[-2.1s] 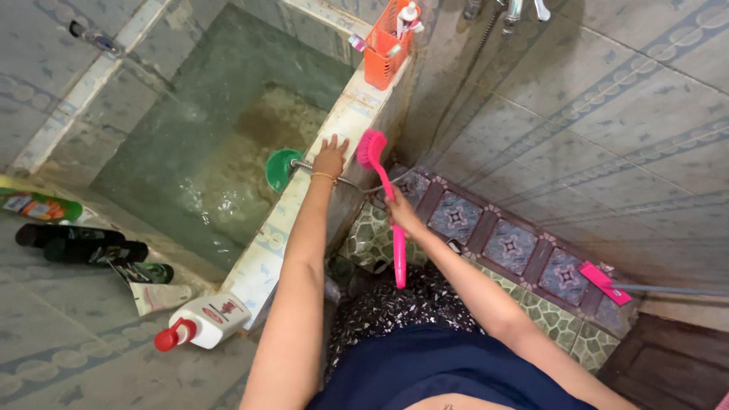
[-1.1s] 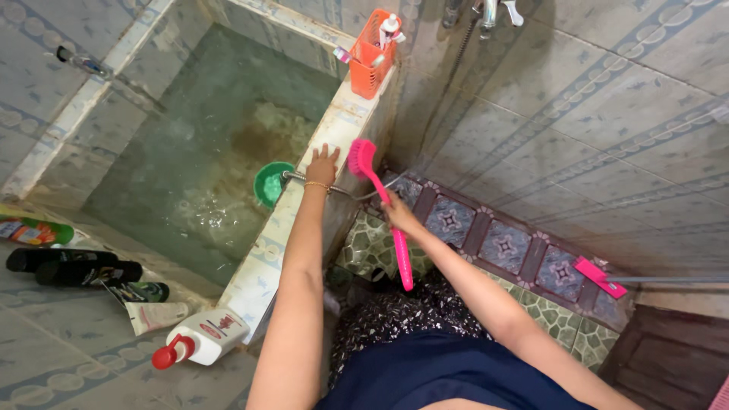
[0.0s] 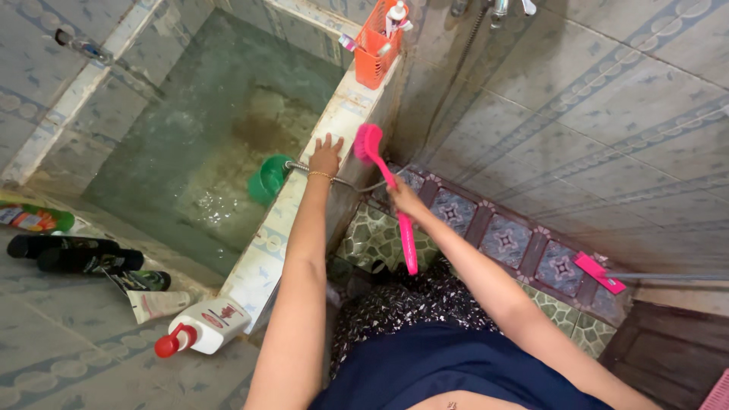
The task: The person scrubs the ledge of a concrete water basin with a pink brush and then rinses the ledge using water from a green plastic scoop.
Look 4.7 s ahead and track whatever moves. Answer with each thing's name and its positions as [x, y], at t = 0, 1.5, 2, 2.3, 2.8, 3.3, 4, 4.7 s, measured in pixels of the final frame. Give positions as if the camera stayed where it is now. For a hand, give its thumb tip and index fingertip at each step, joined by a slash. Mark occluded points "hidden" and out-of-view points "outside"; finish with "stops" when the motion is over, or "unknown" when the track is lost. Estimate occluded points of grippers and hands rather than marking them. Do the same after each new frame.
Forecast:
pink long-handled scrub brush: [393, 186] [403, 161] [406, 150] [421, 111] [406, 155] [425, 109] [418, 139] [411, 159]
left hand: [340, 158]/[345, 134] [342, 159]/[347, 136] [346, 152]/[349, 129] [353, 147]/[348, 124] [361, 129]/[352, 114] [364, 129]/[353, 111] [369, 129]/[356, 112] [372, 131]/[356, 115]
right hand: [385, 187]/[386, 171] [395, 159]/[395, 149] [400, 150]/[400, 139] [414, 109]/[412, 100] [401, 158]/[399, 145] [416, 104]/[415, 98] [411, 137]/[406, 128] [406, 158]/[401, 150]

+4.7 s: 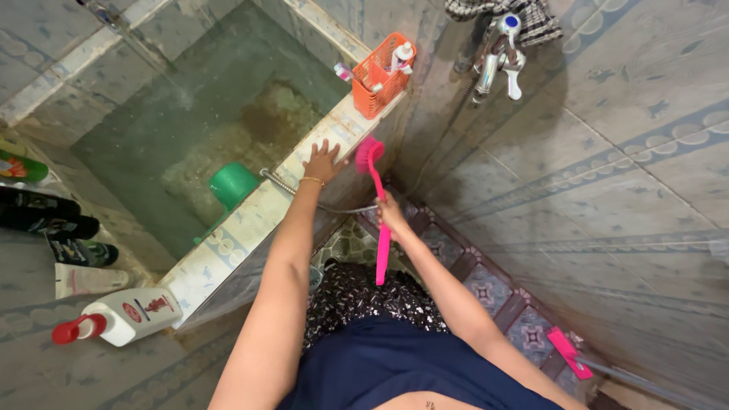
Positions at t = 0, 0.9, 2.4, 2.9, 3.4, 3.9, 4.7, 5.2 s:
pink long-handled scrub brush: [382, 198] [388, 189] [407, 165] [394, 180] [402, 171] [402, 164] [372, 213] [375, 212]
left hand: [350, 162]/[340, 142] [351, 162]/[340, 143] [334, 164]/[340, 143] [334, 164]/[340, 142] [336, 164]/[342, 142] [335, 165]/[341, 142] [332, 173]/[338, 154] [331, 193]/[326, 167]
right hand: [376, 196]/[374, 187] [383, 189]/[385, 176] [400, 162]/[401, 152] [386, 179]/[390, 166] [395, 168]/[400, 155] [396, 160]/[400, 146] [367, 215]/[373, 200] [375, 214]/[384, 194]

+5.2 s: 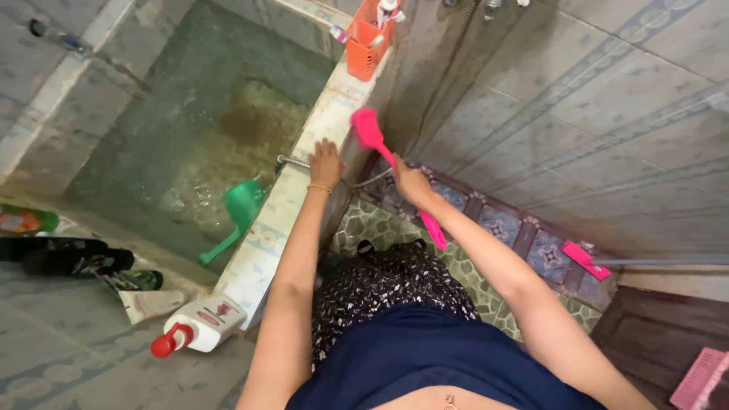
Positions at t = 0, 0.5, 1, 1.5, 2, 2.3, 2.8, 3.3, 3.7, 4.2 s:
pink long-handled scrub brush: [395, 169] [395, 157] [397, 150] [393, 168] [396, 157] [393, 163] [392, 155] [370, 156] [391, 155] [386, 170]
right hand: [396, 170]/[399, 148] [394, 162]/[394, 141] [396, 158]/[397, 133] [394, 174]/[394, 152] [394, 158]/[396, 138] [388, 166]/[389, 144] [389, 166]/[394, 138] [365, 164]/[373, 140] [387, 161]/[391, 137] [389, 178]/[388, 153]

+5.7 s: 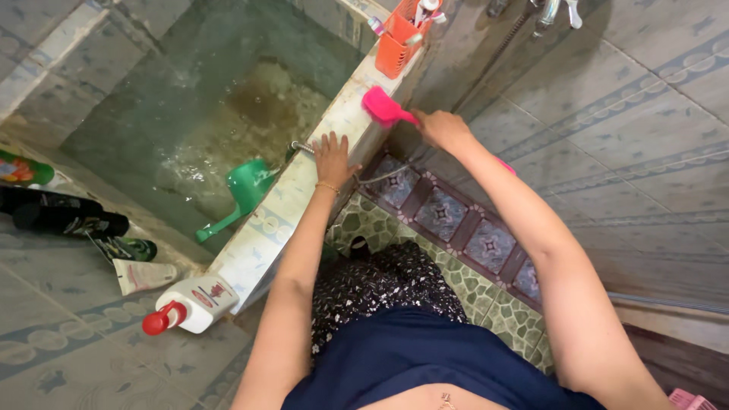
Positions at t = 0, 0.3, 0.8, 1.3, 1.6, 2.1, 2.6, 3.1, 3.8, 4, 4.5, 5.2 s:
pink long-handled scrub brush: [424, 125] [407, 142] [409, 105] [410, 151] [410, 114] [402, 138] [406, 128] [406, 126] [407, 122] [405, 114] [405, 152] [403, 138]
right hand: [417, 130]/[412, 111] [401, 145]/[393, 128] [406, 104]/[402, 89] [416, 157]/[403, 134] [407, 117]/[405, 100] [399, 141]/[395, 120] [404, 130]/[401, 110] [404, 131]/[402, 109] [405, 126]/[402, 107] [402, 116]/[401, 98] [403, 157]/[399, 134] [401, 145]/[399, 121]

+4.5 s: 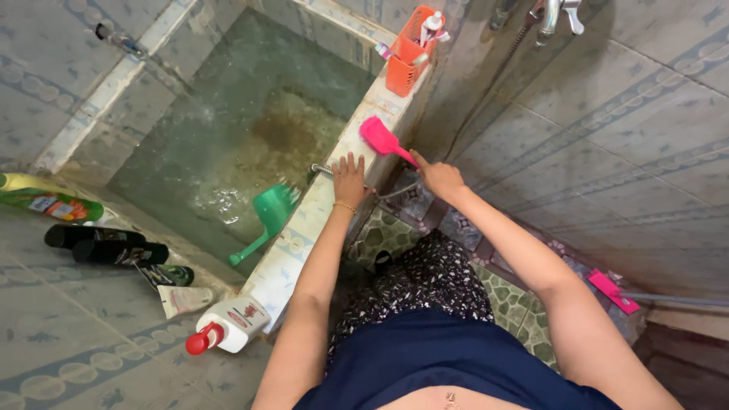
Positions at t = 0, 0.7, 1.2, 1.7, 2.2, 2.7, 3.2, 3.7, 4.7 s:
pink long-handled scrub brush: [420, 167] [417, 154] [436, 152] [429, 178] [441, 156] [446, 152] [438, 160] stops
left hand: [373, 191]/[361, 155] [374, 191]/[358, 155] [376, 191]/[358, 156] [383, 191]/[359, 158] [383, 191]/[356, 159] [372, 178]/[359, 156] [361, 166]/[359, 149] stops
right hand: [419, 172]/[413, 150] [416, 160]/[412, 138] [435, 157]/[431, 134] [432, 185]/[422, 162] [440, 161]/[435, 140] [446, 155]/[441, 134] [439, 165]/[432, 142] [435, 170]/[429, 147] [441, 168]/[432, 148]

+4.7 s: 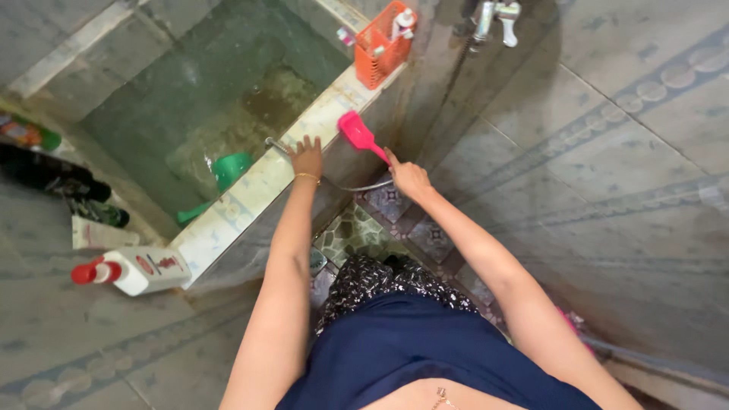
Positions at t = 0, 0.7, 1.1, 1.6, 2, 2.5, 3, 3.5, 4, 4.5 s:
pink long-handled scrub brush: [391, 164] [401, 170] [388, 165] [376, 159] [372, 157] [407, 179] [421, 180] [500, 135] outside outside
left hand: [316, 147]/[317, 131] [320, 154]/[318, 130] [317, 151]/[317, 131] [312, 140]/[314, 128] [329, 116]/[330, 110] [362, 103]/[361, 101] [381, 107]/[380, 101] [446, 89]/[444, 87] [489, 63]/[488, 61] [512, 42]/[509, 42]
right hand: [391, 169]/[387, 148] [399, 173]/[400, 153] [384, 166]/[386, 150] [368, 156]/[370, 141] [367, 154]/[370, 142] [400, 179]/[405, 167] [411, 194]/[423, 184] [499, 158]/[513, 159] [528, 21]/outside outside

